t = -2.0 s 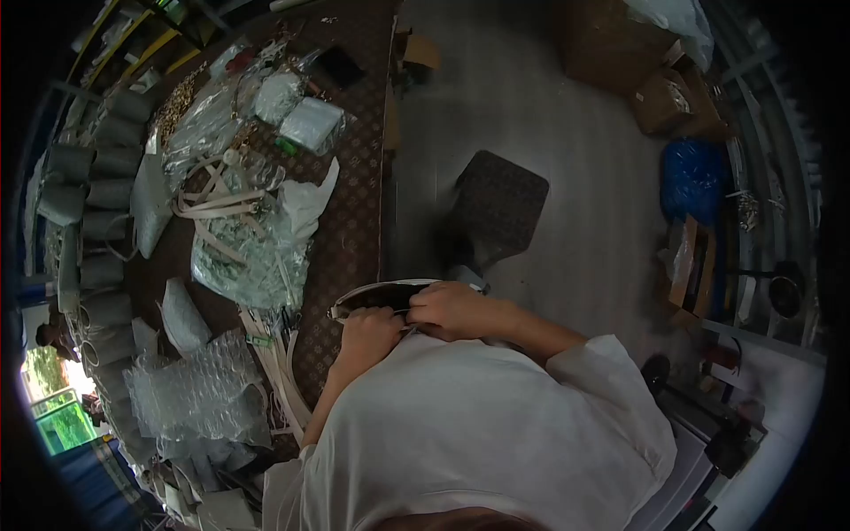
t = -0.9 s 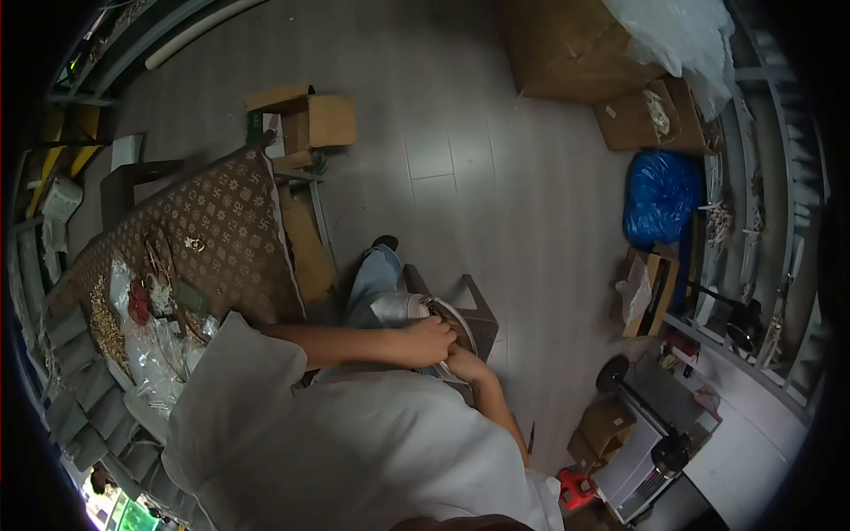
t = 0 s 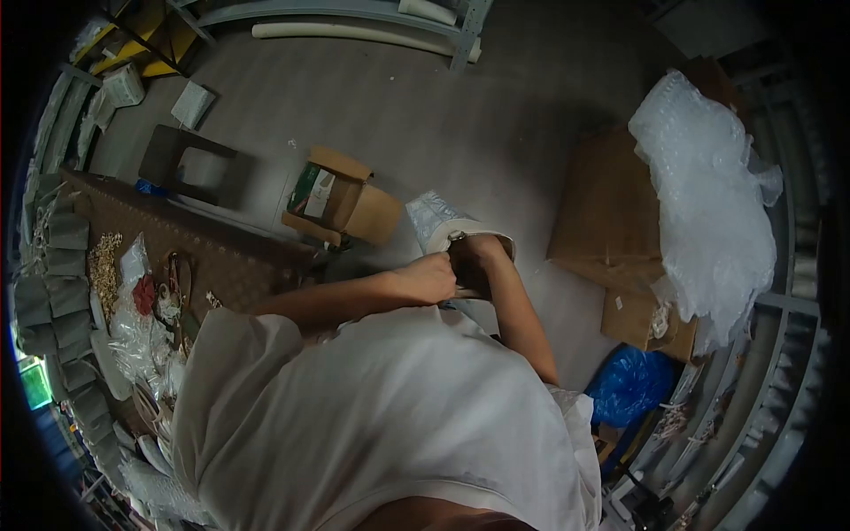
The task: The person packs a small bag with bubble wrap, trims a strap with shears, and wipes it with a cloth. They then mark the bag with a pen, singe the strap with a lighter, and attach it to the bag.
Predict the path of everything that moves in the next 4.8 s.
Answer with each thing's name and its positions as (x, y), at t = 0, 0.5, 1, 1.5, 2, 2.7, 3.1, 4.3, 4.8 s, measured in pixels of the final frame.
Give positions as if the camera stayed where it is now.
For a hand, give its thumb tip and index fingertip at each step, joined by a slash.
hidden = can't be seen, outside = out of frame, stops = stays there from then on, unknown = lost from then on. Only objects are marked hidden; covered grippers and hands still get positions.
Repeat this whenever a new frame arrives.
small white zippered bag: (452, 236) (359, 129) (284, 91) (261, 88) (243, 86) hidden hidden (163, 78) (134, 84)
white patterned tote bag: (193, 104) (193, 104) (193, 104) (193, 104) (193, 104) (189, 101) (153, 93) hidden hidden
left hand: (432, 297)/(429, 293) (359, 147)/(359, 150) (294, 93)/(290, 99) unknown
right hand: (452, 236)/(447, 243) (387, 70)/(383, 75) (433, 44)/(436, 46) (264, 16)/(263, 16) (186, 81)/(185, 85) (194, 112)/(197, 115) (150, 93)/(152, 96) (43, 180)/(40, 187) (105, 135)/(107, 144)

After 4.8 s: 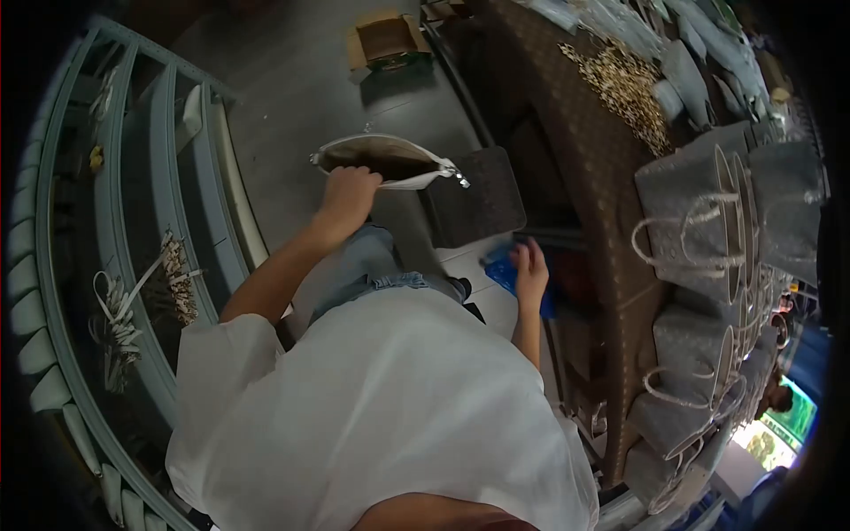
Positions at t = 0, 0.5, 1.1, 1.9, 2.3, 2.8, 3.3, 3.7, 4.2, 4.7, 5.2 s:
small white zippered bag: (385, 161) (238, 77) outside outside outside outside outside outside outside stops
left hand: (366, 188)/(368, 188) (253, 135)/(256, 128) outside outside outside outside outside outside outside outside outside
right hand: (525, 252)/(532, 241) (296, 57)/(291, 49) outside outside outside outside outside outside outside outside (685, 2)/(692, 7)

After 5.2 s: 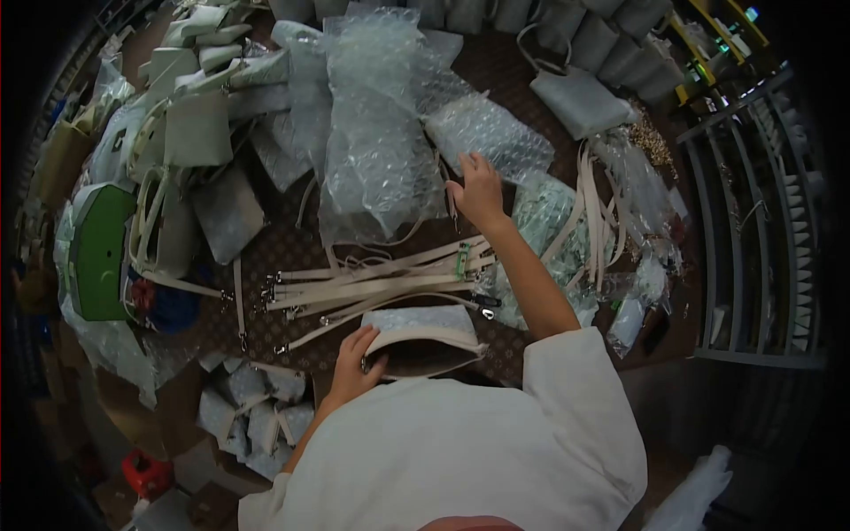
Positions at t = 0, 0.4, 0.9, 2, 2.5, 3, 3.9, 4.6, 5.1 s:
small white zippered bag: (422, 341) (424, 336) (426, 391) (426, 391) (419, 339) (418, 342) (398, 327) (417, 343) (420, 350)
clear bubble wrap sheet: (489, 135) (458, 110) (409, 312) (410, 309) (419, 380) (418, 353) hidden (418, 350) (418, 350)
cream strap with clasps: (385, 301) (385, 301) (385, 301) (385, 301) (385, 301) (385, 301) (385, 301) (371, 313) (355, 247)
left hand: (383, 359)/(377, 330) (382, 369)/(360, 319) (378, 292)/(375, 230) (356, 319)/(344, 299) (387, 386)/(398, 367) (381, 358)/(389, 340) (426, 368)/(429, 357) (408, 380)/(415, 366) (315, 308)/(312, 303)
right hand: (447, 189)/(450, 166) (485, 174)/(472, 143) (438, 295)/(389, 266) (485, 332)/(483, 265) (454, 380)/(442, 375) (459, 361)/(444, 349) (421, 312)/(420, 307) (394, 295)/(387, 278) (424, 234)/(424, 224)

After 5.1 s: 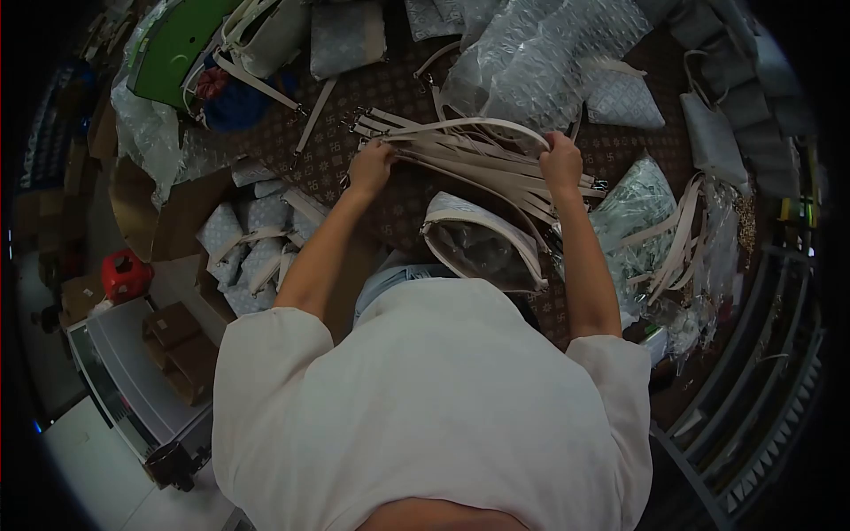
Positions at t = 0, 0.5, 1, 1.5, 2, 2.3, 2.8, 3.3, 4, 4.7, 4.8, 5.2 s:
wide cream strap with clasps: hidden (459, 166) (453, 156) (512, 161) (514, 208) (493, 260) (474, 212) (500, 248) (512, 251) (511, 252) (512, 253) (505, 267)
cream strap with clasps: (465, 122) (479, 112) stops
black thread shears: (557, 242) (557, 242) (557, 242) (557, 242) (557, 242) hidden hidden hidden (548, 242) (626, 244) (620, 241) (540, 256)
left hand: (392, 158)/(391, 153) (424, 165)/(422, 154) (411, 135)/(408, 124) (426, 173)/(428, 179) (397, 239)/(408, 242) (430, 229)/(447, 219) (472, 232)/(487, 215) (473, 184)/(493, 201) (482, 188)/(508, 186) (487, 198)/(513, 203) (487, 200)/(514, 209) (491, 224)/(506, 238)
right hand: (541, 147)/(544, 138) (483, 184)/(491, 174) (495, 192)/(498, 183) (603, 144)/(602, 147) (637, 184)/(637, 181) (525, 283)/(503, 256) (510, 258)/(501, 252) (550, 234)/(547, 228) (550, 242)/(552, 238) (627, 247)/(622, 243) (620, 246)/(614, 236) (541, 264)/(544, 229)

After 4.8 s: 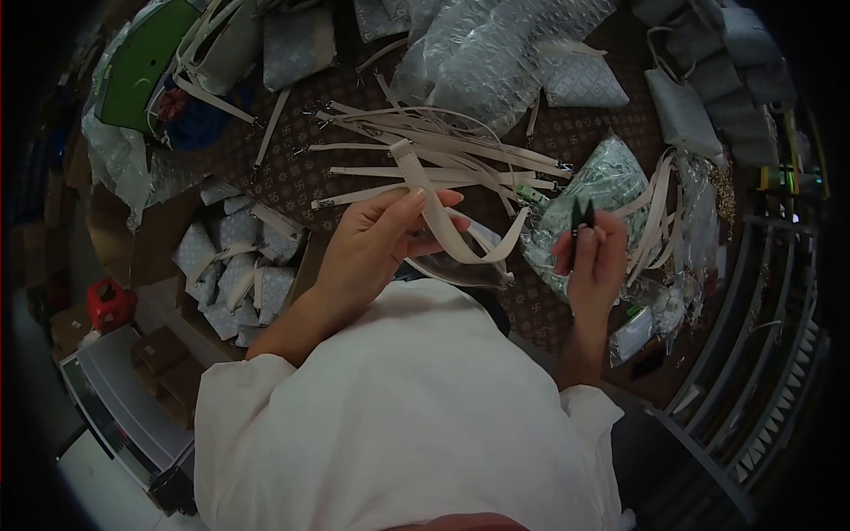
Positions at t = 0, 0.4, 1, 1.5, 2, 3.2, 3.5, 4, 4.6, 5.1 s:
wide cream strap with clasps: (454, 246) (447, 262) (453, 270) (454, 273) (457, 278) (460, 186) (449, 162) (441, 251) (456, 136) (467, 183)
black thread shears: (582, 223) (489, 244) (487, 242) (489, 246) (562, 202) (551, 198) stops
left hand: (419, 193)/(453, 199) (424, 217)/(446, 230) (430, 226)/(455, 244) (429, 229)/(454, 241) (432, 226)/(455, 243) (279, 208)/(299, 250) (429, 200)/(448, 171) (353, 235)/(358, 268) (437, 163)/(461, 138) (475, 230)/(464, 210)
right hand: (580, 228)/(573, 218) (488, 255)/(482, 217) (499, 261)/(487, 226) (502, 264)/(489, 229) (536, 209)/(540, 182) (580, 212)/(576, 183) (470, 274)/(464, 278) (536, 274)/(528, 280) (463, 225)/(439, 227) (512, 214)/(507, 194)

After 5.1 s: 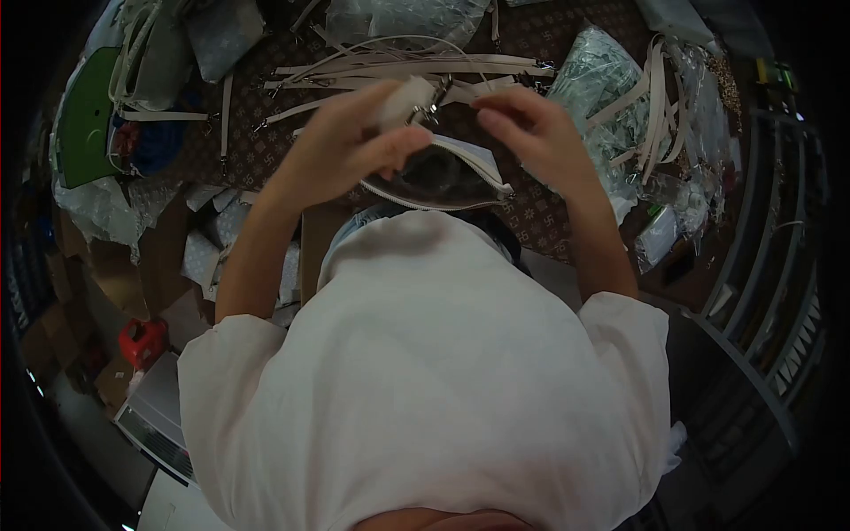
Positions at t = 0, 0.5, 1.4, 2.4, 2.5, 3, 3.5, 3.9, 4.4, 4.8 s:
small white zippered bag: (441, 175) (421, 160) (413, 159) (449, 151) (447, 149) (438, 158) (444, 172) (435, 173) (432, 171) (404, 168)
wide cream strap with clasps: (418, 100) (449, 164) hidden (438, 144) (440, 134) (441, 157) (442, 181) (435, 177) (435, 172) (413, 164)
left hand: (436, 149)/(421, 130) (453, 187)/(432, 176) (446, 210)/(449, 195) (439, 155)/(425, 151) (438, 139)/(430, 133) (418, 175)/(440, 159) (426, 184)/(439, 172) (419, 185)/(430, 175) (417, 190)/(426, 174) (411, 211)/(412, 179)
right hand: (484, 122)/(474, 102) (475, 149)/(473, 143) (437, 136)/(437, 131) (436, 197)/(441, 192) (438, 189)/(440, 185) (443, 204)/(444, 203) (503, 181)/(506, 155) (501, 191)/(501, 168) (501, 197)/(488, 170) (459, 191)/(455, 167)

